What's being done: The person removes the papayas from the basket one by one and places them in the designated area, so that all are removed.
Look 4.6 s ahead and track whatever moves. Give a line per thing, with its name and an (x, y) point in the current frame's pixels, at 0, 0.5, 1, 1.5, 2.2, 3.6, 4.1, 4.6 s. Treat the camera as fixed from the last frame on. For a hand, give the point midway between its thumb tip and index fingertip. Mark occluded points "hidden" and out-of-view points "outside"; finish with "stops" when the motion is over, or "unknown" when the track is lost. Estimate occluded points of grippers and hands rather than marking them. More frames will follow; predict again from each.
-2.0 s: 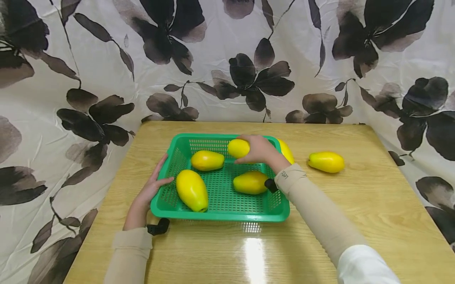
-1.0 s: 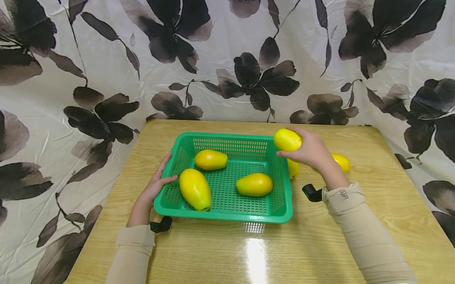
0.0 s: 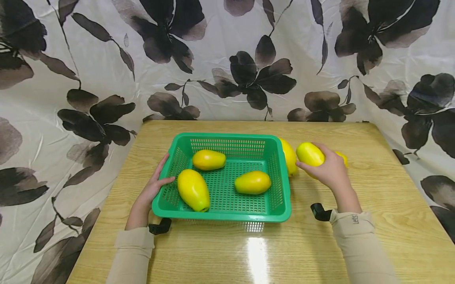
yellow papaya: (312, 156) (311, 168) (299, 183) (297, 186) (295, 187) (302, 188) stops
right hand: (297, 152) (297, 162) (287, 177) (286, 182) (283, 183) (287, 160) (265, 153) (240, 154)

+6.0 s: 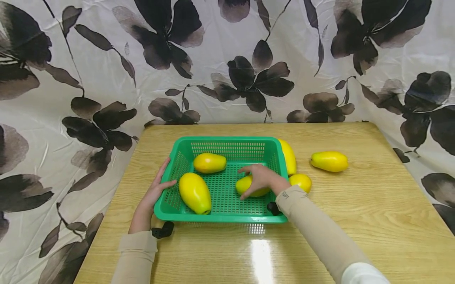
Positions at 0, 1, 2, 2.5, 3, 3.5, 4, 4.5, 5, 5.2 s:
yellow papaya with a greenish tip: (253, 186) (251, 185) (250, 174) (249, 172) (250, 170) (254, 166) (267, 162) (295, 164) (322, 170) (326, 174)
right hand: (233, 184) (236, 185) (233, 174) (232, 173) (233, 171) (236, 168) (250, 164) (276, 163) (304, 165) (311, 168)

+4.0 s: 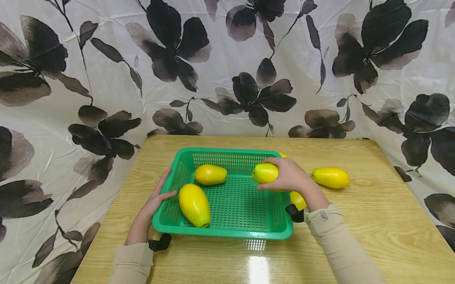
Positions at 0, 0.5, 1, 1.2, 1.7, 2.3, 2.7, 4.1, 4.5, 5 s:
yellow papaya with a greenish tip: (271, 174) (298, 177) (325, 184) (329, 188) (330, 195) (329, 203) stops
right hand: (252, 175) (278, 176) (306, 179) (314, 182) (315, 189) (313, 195) (311, 195) (308, 174) (291, 166) (257, 157)

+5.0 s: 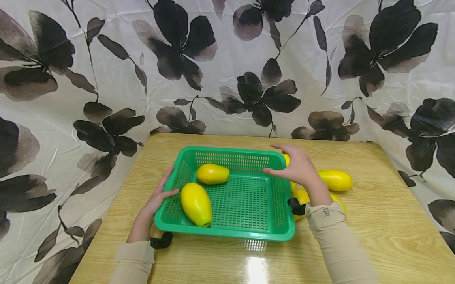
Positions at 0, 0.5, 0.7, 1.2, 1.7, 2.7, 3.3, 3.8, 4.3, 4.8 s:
orange-yellow papaya: (213, 174) (213, 174) (213, 174) (213, 174) (213, 174) (208, 178) (210, 174) (208, 169) (211, 168) (218, 166)
right hand: (260, 157) (228, 157) (221, 160) unknown

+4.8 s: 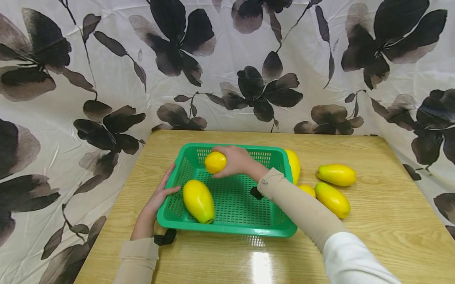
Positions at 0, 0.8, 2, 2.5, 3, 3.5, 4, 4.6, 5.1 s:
orange-yellow papaya: (218, 163) (249, 156) (306, 172) (327, 187) (334, 203) (323, 213) (316, 222) stops
right hand: (206, 164) (233, 158) (287, 171) (306, 184) (313, 199) (305, 209) (297, 218) (296, 220) (299, 219)

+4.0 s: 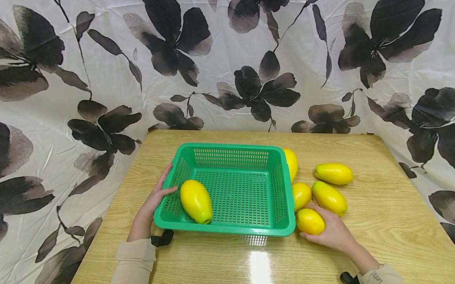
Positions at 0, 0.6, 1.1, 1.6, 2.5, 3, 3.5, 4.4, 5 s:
right hand: (294, 218) (293, 219) (296, 218) (303, 206) (281, 181) (255, 173) (224, 173) (188, 194) (181, 200)

